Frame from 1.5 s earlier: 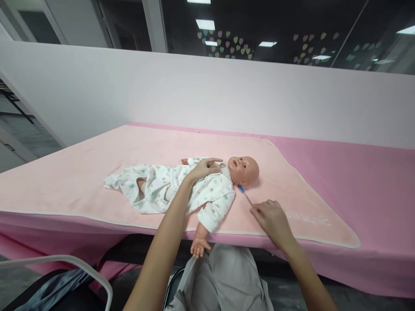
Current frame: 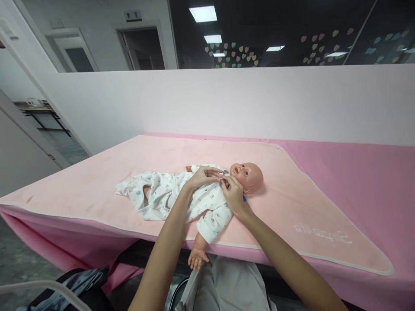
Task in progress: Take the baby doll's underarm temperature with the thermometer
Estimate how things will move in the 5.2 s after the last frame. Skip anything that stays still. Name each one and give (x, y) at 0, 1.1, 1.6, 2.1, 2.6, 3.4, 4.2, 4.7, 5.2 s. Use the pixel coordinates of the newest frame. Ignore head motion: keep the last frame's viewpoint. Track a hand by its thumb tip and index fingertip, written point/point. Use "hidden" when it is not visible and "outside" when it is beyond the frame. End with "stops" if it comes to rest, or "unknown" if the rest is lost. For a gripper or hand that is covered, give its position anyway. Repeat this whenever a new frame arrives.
left hand: (221, 180)/(223, 173) (218, 179)/(220, 173) (220, 180)/(223, 170) (208, 184)/(211, 174) (206, 190)/(208, 185) (205, 189)/(208, 185) (203, 187)/(206, 186) (196, 192)/(200, 188) (192, 199)/(195, 191)
right hand: (223, 180)/(220, 178) (224, 181)/(219, 179) (221, 183)/(217, 178) (223, 182)/(216, 177) (209, 188)/(205, 187) (209, 187)/(207, 187) (207, 188)/(208, 186) (209, 188)/(208, 186) (195, 195)/(195, 193)

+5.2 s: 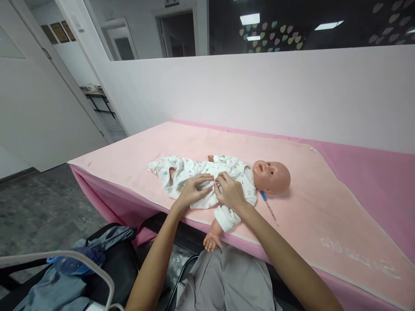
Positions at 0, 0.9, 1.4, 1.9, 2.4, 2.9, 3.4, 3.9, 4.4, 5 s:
glass thermometer with blue end: (268, 206) (268, 206) (268, 206) (268, 206) (268, 206) (268, 206) (291, 217) (373, 195) (338, 193) (303, 162)
left hand: (212, 188)/(216, 180) (211, 185)/(214, 182) (211, 184)/(214, 181) (210, 184)/(212, 185) (208, 181)/(213, 184) (206, 179)/(209, 177) (202, 177)/(205, 175) (201, 178)/(204, 176) (201, 178)/(204, 176) (202, 182)/(206, 180)
right hand: (216, 184)/(215, 182) (215, 181)/(216, 182) (216, 181)/(216, 182) (215, 181)/(216, 182) (214, 184)/(215, 178) (258, 210)/(257, 199) (290, 199)/(289, 194) (307, 174)/(292, 193) (273, 179)/(265, 175) (283, 154)/(273, 156)

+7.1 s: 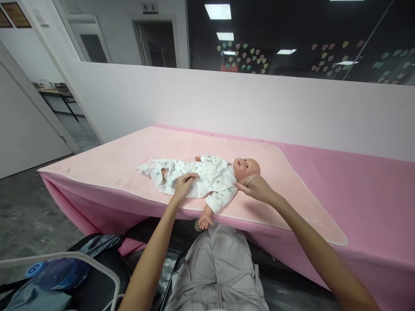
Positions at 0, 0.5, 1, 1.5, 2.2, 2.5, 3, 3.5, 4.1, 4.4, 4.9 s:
glass thermometer with blue end: (247, 181) (242, 185) hidden hidden hidden hidden hidden (239, 185) stops
left hand: (194, 178)/(198, 178) (194, 178)/(198, 178) (222, 161)/(221, 166) (224, 168)/(225, 169) (223, 167)/(224, 169) (223, 167)/(224, 170) (223, 171)/(223, 170) (223, 166)/(224, 168) (214, 176)/(215, 175) (214, 174)/(214, 173) (213, 171)/(215, 171)
right hand: (244, 174)/(244, 184) (243, 190)/(237, 185) (223, 170)/(217, 166) (227, 170)/(223, 166) (226, 170)/(222, 167) (226, 170)/(221, 167) (227, 168)/(223, 164) (227, 173)/(223, 166) (219, 175)/(217, 174) stops

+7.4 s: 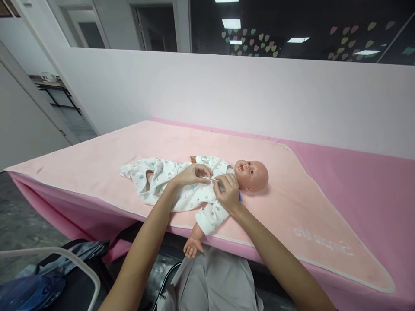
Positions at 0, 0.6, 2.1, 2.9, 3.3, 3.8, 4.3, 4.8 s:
glass thermometer with blue end: (241, 197) (241, 197) (241, 197) (241, 197) (242, 203) (252, 211) (220, 163) hidden
white patterned baby onesie: (182, 187) (182, 187) (185, 186) (185, 187) (185, 187) (179, 184) (175, 183) (174, 183)
left hand: (211, 182)/(210, 179) (211, 181)/(210, 180) (193, 185)/(190, 183) (192, 184)/(190, 184) (213, 154)/(212, 149) (215, 158)/(216, 160) (210, 154)/(214, 158) (220, 155)/(218, 147)
right hand: (216, 182)/(214, 182) (217, 181)/(216, 182) (218, 180)/(216, 181) (218, 179)/(215, 180) (243, 209)/(243, 209) (265, 218)/(265, 220) (229, 160)/(227, 159) (221, 167)/(216, 169)

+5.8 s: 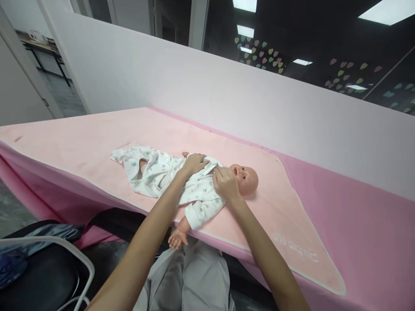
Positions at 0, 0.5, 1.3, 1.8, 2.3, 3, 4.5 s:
right hand: (217, 175)/(214, 176) (248, 168)/(244, 165) (256, 170)/(246, 168) (268, 170)/(270, 163) (258, 169)/(245, 169) (256, 169)/(252, 164) (256, 169)/(250, 168)

